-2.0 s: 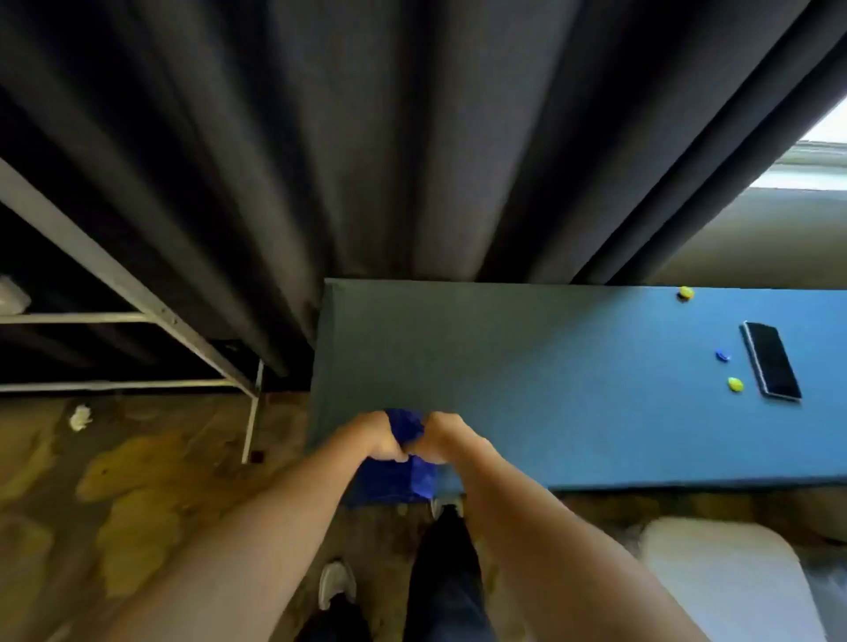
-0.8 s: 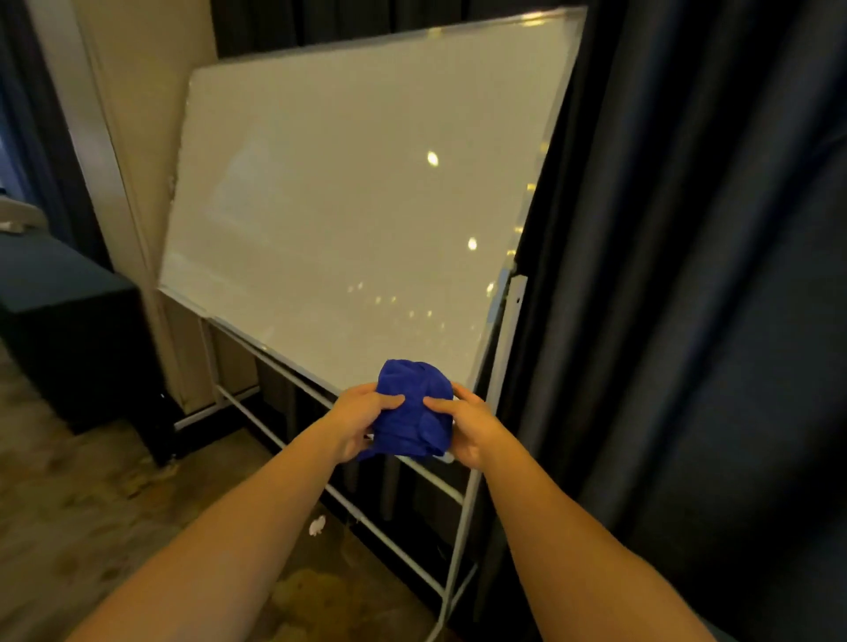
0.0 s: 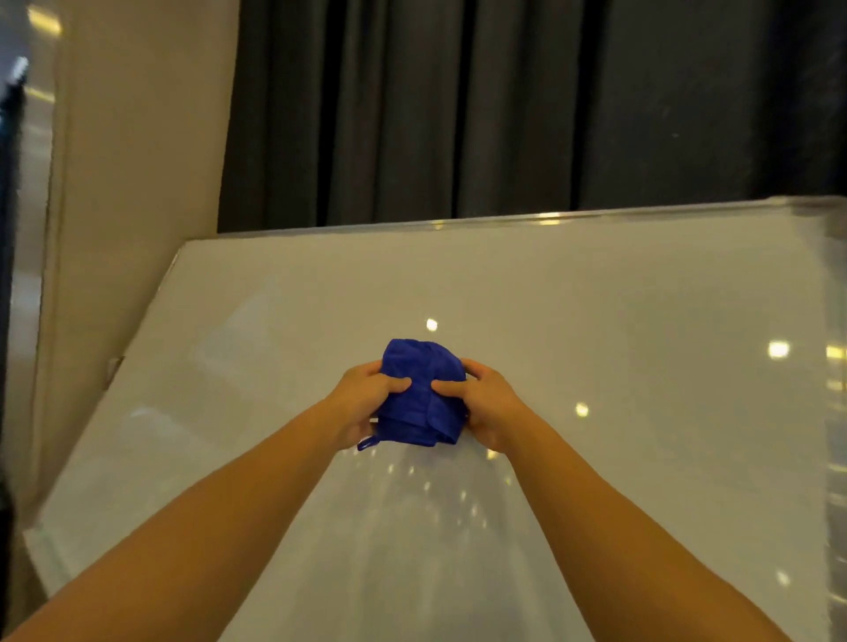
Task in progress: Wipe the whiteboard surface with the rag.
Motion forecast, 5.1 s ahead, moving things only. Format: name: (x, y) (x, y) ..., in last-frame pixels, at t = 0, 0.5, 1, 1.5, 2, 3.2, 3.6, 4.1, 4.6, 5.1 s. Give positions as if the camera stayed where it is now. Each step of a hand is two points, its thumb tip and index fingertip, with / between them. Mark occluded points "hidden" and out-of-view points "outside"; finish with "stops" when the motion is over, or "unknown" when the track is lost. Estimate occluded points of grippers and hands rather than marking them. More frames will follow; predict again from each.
blue rag: (421, 393) (435, 211) (430, 209) (471, 221) (460, 223) (540, 227) (594, 225) (679, 219) (804, 226) (782, 231)
left hand: (408, 381)/(412, 364) (432, 212)/(432, 202) (401, 219)/(399, 207) (423, 266)/(415, 225) (423, 269)/(414, 229) (508, 271)/(476, 232) (584, 278)/(544, 232) (648, 285)/(579, 241) (659, 294)/(618, 231) (711, 299)/(669, 240)
right hand: (429, 385)/(435, 364) (446, 209)/(449, 166) (417, 242)/(447, 202) (461, 241)/(487, 211) (443, 251)/(465, 221) (528, 265)/(543, 231) (568, 267)/(585, 235) (679, 254)/(681, 226) (803, 252)/(797, 238) (717, 280)/(777, 228)

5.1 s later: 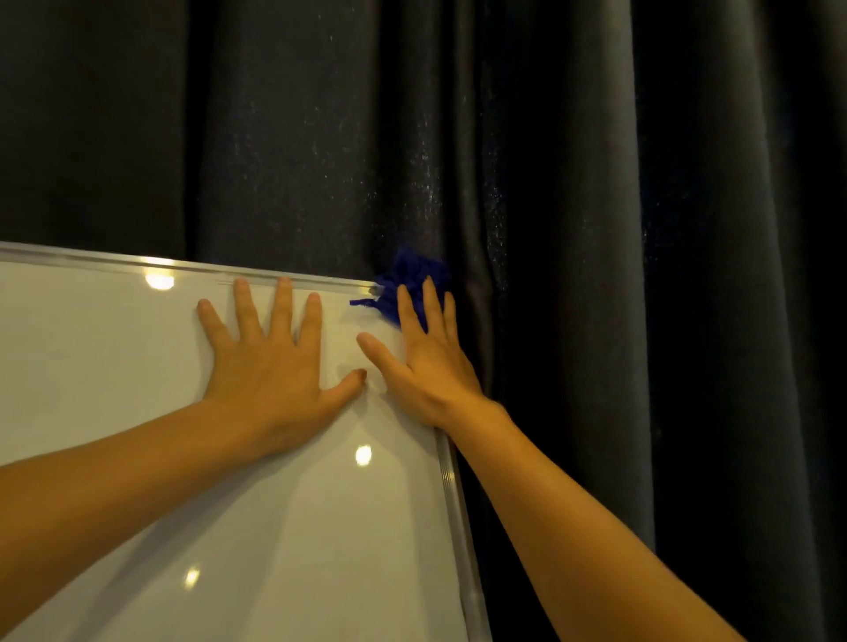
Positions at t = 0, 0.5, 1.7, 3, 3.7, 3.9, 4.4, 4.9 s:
blue rag: (412, 287) (422, 307) (434, 545) outside outside outside outside hidden
left hand: (363, 365)/(309, 286) (360, 369)/(309, 284) (399, 490)/(394, 376) outside outside unknown
right hand: (363, 339)/(404, 284) (375, 351)/(419, 301) (382, 520)/(470, 465) outside outside outside outside unknown

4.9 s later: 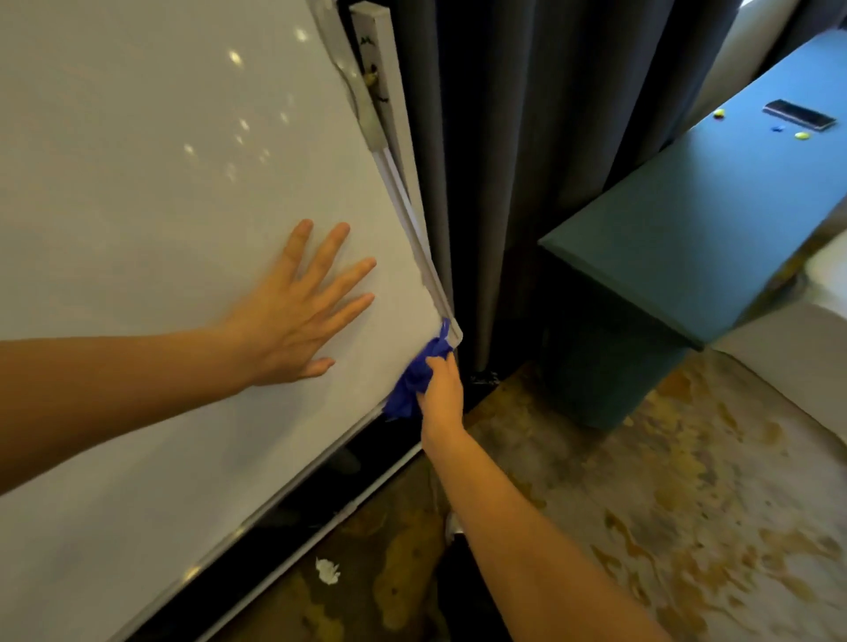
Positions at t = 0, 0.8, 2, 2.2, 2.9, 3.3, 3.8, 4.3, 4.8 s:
blue rag: (418, 377) (331, 448) (175, 553) (156, 560) outside outside outside outside outside
left hand: (342, 355)/(378, 280) (182, 589)/(149, 512) (263, 424)/(284, 458) (207, 454)/(245, 484) (12, 577)/(111, 555) outside/(84, 578) outside outside outside
right hand: (421, 359)/(441, 346) (324, 477)/(330, 416) (214, 528)/(202, 557) (195, 533)/(162, 574) (8, 626)/outside outside outside outside outside

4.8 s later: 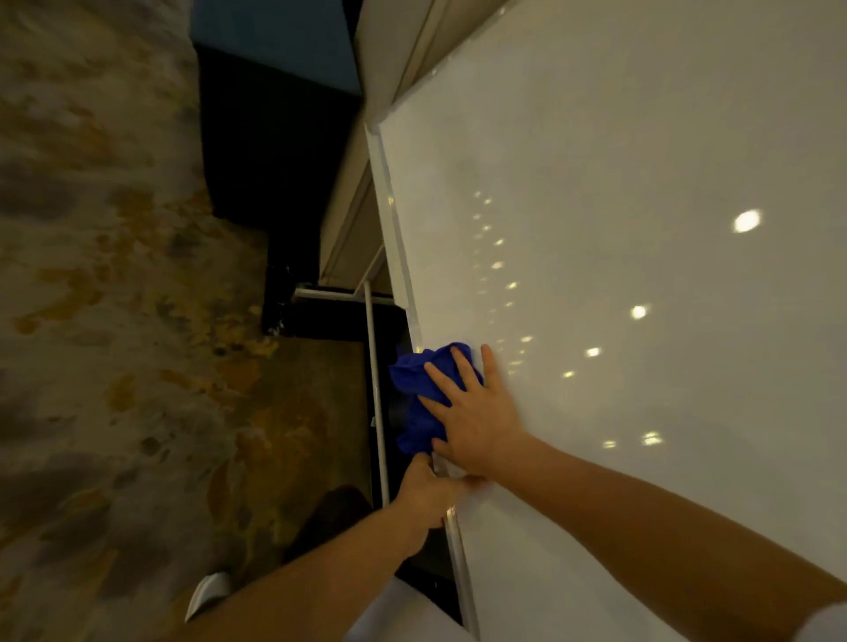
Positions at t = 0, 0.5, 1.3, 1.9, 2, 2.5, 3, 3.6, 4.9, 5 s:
blue rag: (430, 394) (418, 280) (391, 149) (415, 85) (446, 56) outside outside outside outside outside
left hand: (487, 483)/(463, 463) (377, 282)/(379, 287) (363, 103)/(388, 148) (394, 83)/(405, 108) (410, 78)/(414, 108) (440, 74)/(427, 107) (507, 25)/(515, 7) outside outside outside
right hand: (424, 435)/(416, 384) (428, 289)/(420, 281) (378, 167)/(381, 130) (410, 104)/(415, 72) (441, 75)/(454, 45) (517, 19)/outside outside outside outside outside

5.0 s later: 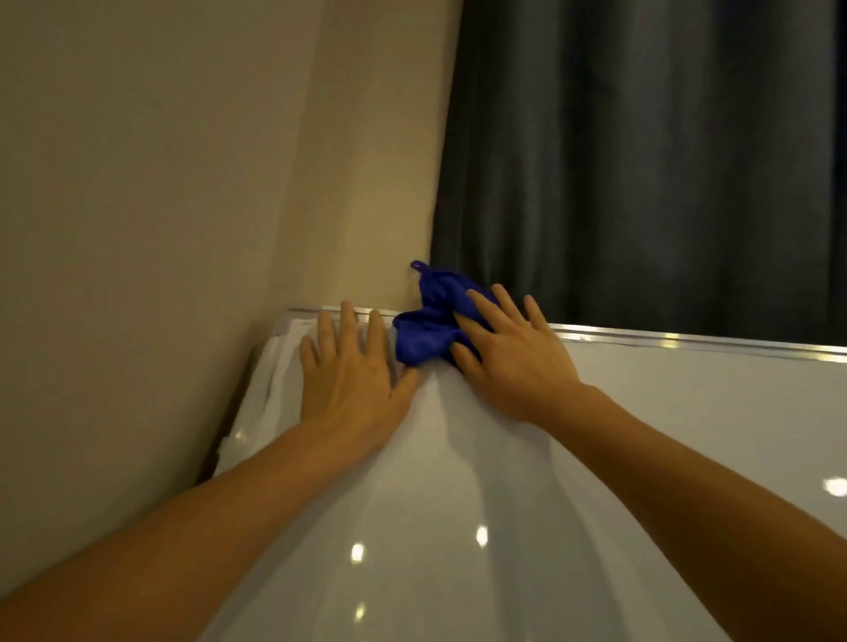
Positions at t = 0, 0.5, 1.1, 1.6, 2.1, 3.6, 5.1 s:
blue rag: (441, 316) (640, 316) outside outside outside outside hidden
left hand: (414, 359)/(378, 307) (636, 401)/(569, 335) (823, 420)/(679, 352) outside/(824, 343) outside outside unknown
right hand: (451, 340)/(452, 304) (614, 343)/(615, 302) outside outside outside outside unknown

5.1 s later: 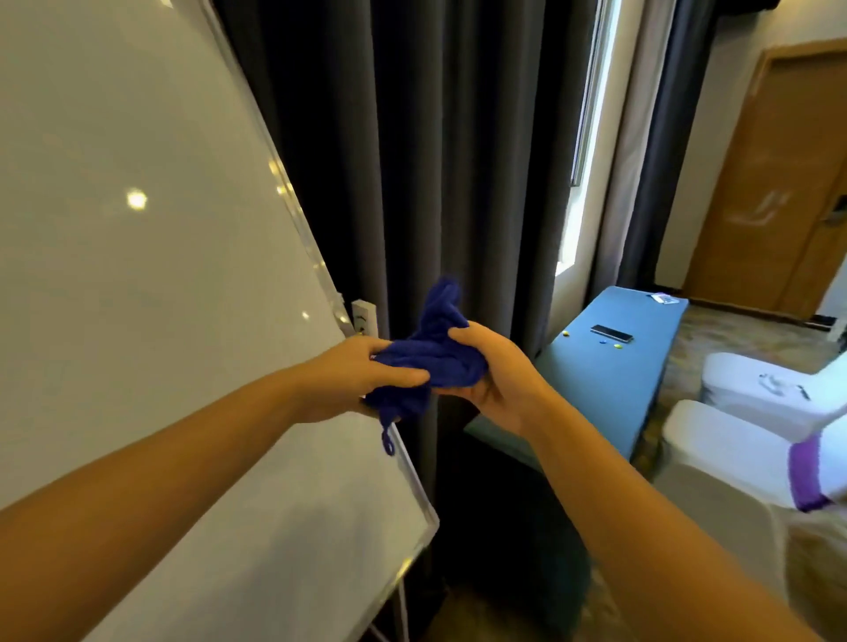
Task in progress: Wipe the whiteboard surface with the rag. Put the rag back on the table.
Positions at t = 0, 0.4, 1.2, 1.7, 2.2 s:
blue rag: (426, 356) (610, 486) (618, 415) (554, 332) (592, 444)
left hand: (427, 379)/(424, 366) (613, 444)/(615, 462) (581, 399)/(580, 388) (535, 345)/(542, 336) (645, 514)/(641, 513)
right hand: (447, 335)/(430, 332) (645, 450)/(634, 446) (655, 394)/(649, 397) (600, 316)/(605, 306) (653, 408)/(646, 422)

